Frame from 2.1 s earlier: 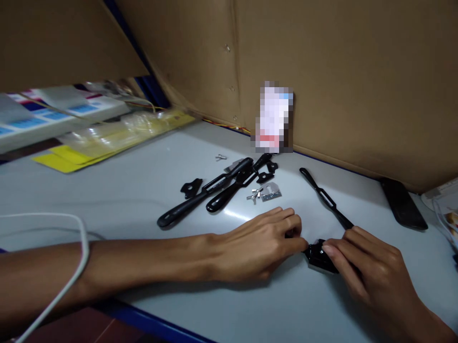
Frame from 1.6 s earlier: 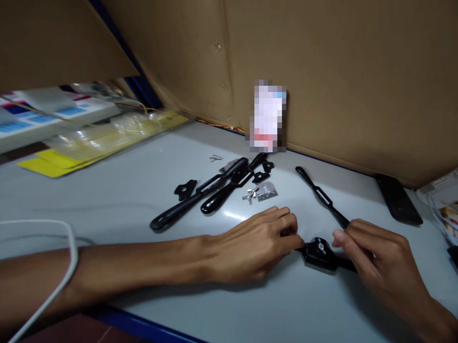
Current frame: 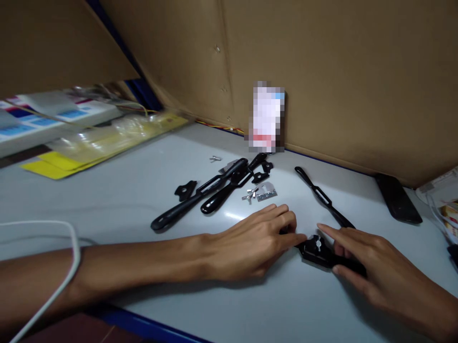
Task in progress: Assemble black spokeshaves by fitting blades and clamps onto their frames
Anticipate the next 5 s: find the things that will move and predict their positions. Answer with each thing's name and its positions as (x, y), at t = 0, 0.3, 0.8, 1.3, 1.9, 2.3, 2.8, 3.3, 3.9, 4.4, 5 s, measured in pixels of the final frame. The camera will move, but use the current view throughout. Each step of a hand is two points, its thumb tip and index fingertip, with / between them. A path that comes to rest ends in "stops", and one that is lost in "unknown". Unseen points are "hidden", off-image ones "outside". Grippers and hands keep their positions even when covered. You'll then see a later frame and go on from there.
black spokeshave with fitted clamp: (318, 252) (317, 253) (317, 255) (318, 250) (319, 248) (319, 248) (317, 245) (329, 263) (365, 237) (361, 216) (362, 215)
black spokeshave frame: (322, 197) (322, 197) (322, 197) (322, 197) (322, 197) (322, 197) (322, 197) (322, 197) (322, 197) (322, 197) (309, 223)
silver thumbscrew: (318, 244) (319, 244) (319, 246) (319, 242) (320, 240) (320, 240) (317, 236) (331, 254) (363, 232) hidden hidden
left hand: (271, 248)/(308, 240) (271, 249)/(308, 241) (275, 248)/(308, 242) (292, 245)/(309, 239) (290, 238)/(307, 234) (287, 239)/(305, 239) (274, 243)/(304, 235) (294, 248)/(306, 238) (292, 247)/(302, 242) (291, 246)/(292, 244) (298, 246)/(303, 230)
right hand: (337, 262)/(315, 231) (330, 248)/(314, 235) (318, 250)/(316, 247) (338, 254)/(335, 249) (341, 257)/(337, 257) (340, 255)/(326, 247) (337, 254)/(330, 250) (351, 271)/(349, 270) (383, 227)/(363, 215) (362, 217)/(350, 199) (330, 251)/(312, 233)

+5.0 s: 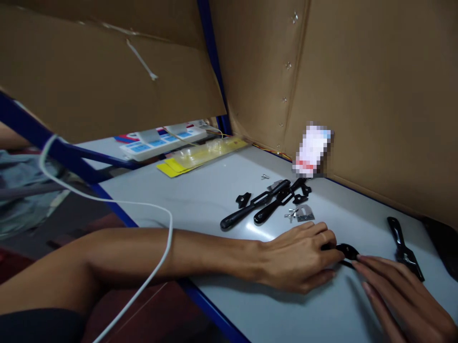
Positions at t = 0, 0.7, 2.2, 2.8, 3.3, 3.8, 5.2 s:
black spokeshave frame: (347, 255) (352, 273) (344, 273) (345, 258) (345, 277) (327, 284) (343, 264)
slotted steel blade: (304, 213) hidden (325, 238) (327, 234) (329, 241) (332, 276) (347, 258)
left hand: (334, 278)/(338, 262) (307, 216)/(302, 210) (329, 232)/(331, 236) (329, 227)/(331, 232) (331, 235)/(333, 238) (329, 266)/(340, 270) (293, 214)/(286, 213)
right hand: (370, 295)/(351, 267) (375, 288)/(375, 283) (354, 290)/(366, 294) (389, 290)/(370, 274) (371, 298)/(361, 302) (367, 309)/(339, 285) (391, 303)/(350, 263)

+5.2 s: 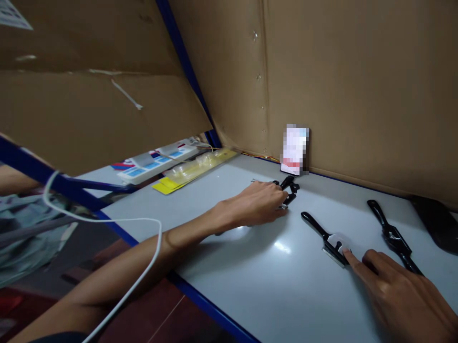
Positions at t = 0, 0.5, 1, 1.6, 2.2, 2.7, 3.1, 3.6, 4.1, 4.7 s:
black spokeshave frame: (336, 251) (336, 250) (335, 250) (323, 257) (320, 260) (319, 261) (319, 261) (319, 262) (319, 263) (315, 258)
slotted steel blade: (339, 245) (339, 245) (337, 245) (327, 251) (325, 254) (324, 256) (323, 258) (323, 258) (323, 259) (317, 253)
small silver screw: hidden hidden (297, 216) (321, 246) hidden hidden hidden hidden hidden hidden
left hand: (283, 210)/(276, 211) (288, 209)/(288, 213) (291, 217)/(291, 220) (318, 246)/(315, 250) (322, 248)/(319, 254) (325, 247)/(323, 255) (326, 247)/(325, 256) (325, 249)/(322, 260) (324, 256)/(328, 263) (311, 203)/(306, 209)
right hand: (383, 280)/(343, 249) (382, 279)/(341, 249) (381, 280)/(340, 248) (370, 288)/(330, 256) (362, 288)/(326, 261) (354, 278)/(337, 268) (353, 279)/(339, 288) (347, 277)/(331, 275) (352, 282)/(331, 275) (352, 282)/(331, 272)

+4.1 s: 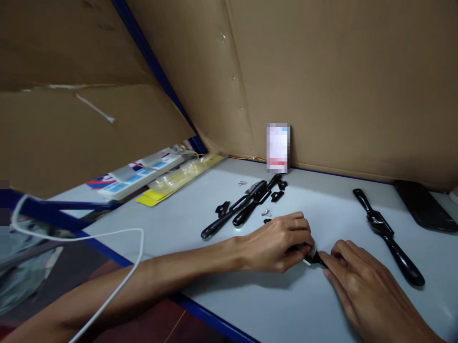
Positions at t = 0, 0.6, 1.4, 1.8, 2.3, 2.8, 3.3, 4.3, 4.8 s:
black clamp plate: (277, 196) (278, 193) (280, 190) (311, 239) (306, 250) (305, 247) (305, 247) (311, 254) (311, 255)
silver thumbscrew: hidden hidden (289, 207) (289, 207) (289, 207) (288, 205) (305, 226) hidden hidden
left hand: (311, 248)/(315, 254) (295, 197)/(291, 205) (279, 195)/(278, 195) (304, 234)/(301, 239) (304, 235)/(308, 242) (286, 208)/(292, 207) (303, 232)/(303, 230) (304, 244)/(301, 259) (312, 250)/(311, 256)
right hand: (340, 269)/(321, 265) (340, 268)/(321, 262) (342, 270)/(320, 255) (347, 270)/(321, 256) (341, 271)/(314, 244) (346, 276)/(317, 243) (345, 273)/(318, 249) (337, 268)/(325, 275) (336, 268)/(325, 275)

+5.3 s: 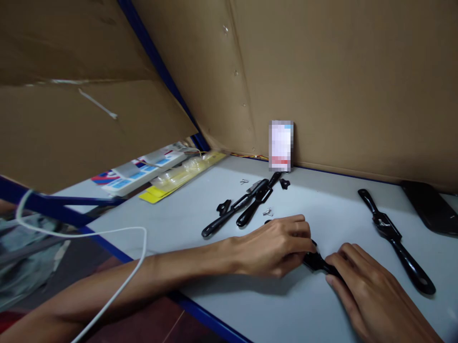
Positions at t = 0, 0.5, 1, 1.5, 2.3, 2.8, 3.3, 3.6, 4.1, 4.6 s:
left hand: (310, 251)/(317, 259) (301, 246)/(318, 255) (310, 252)/(318, 256) (293, 237)/(317, 235) (294, 239)/(313, 241) (309, 245)/(322, 245) (300, 243)/(324, 246) (306, 241)/(321, 241) (296, 244)/(320, 255) (294, 243)/(326, 248)
right hand: (339, 270)/(330, 278) (338, 268)/(332, 277) (339, 268)/(331, 275) (343, 268)/(333, 276) (345, 266)/(323, 244) (346, 268)/(325, 254) (351, 269)/(328, 260) (351, 271)/(326, 256) stops

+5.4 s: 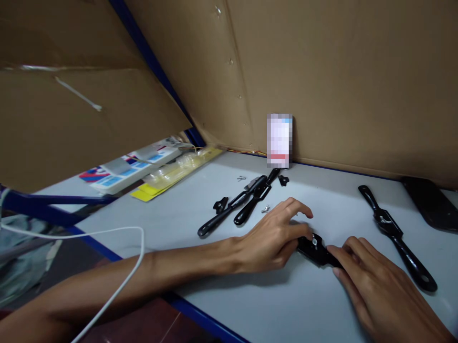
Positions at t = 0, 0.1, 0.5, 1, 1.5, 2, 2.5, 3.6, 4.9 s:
left hand: (293, 235)/(313, 241) (293, 235)/(317, 239) (294, 236)/(314, 249) (297, 241)/(313, 255) (296, 239)/(317, 253) (295, 231)/(308, 241) (295, 233)/(304, 244) (297, 233)/(307, 243) (323, 250)/(319, 229)

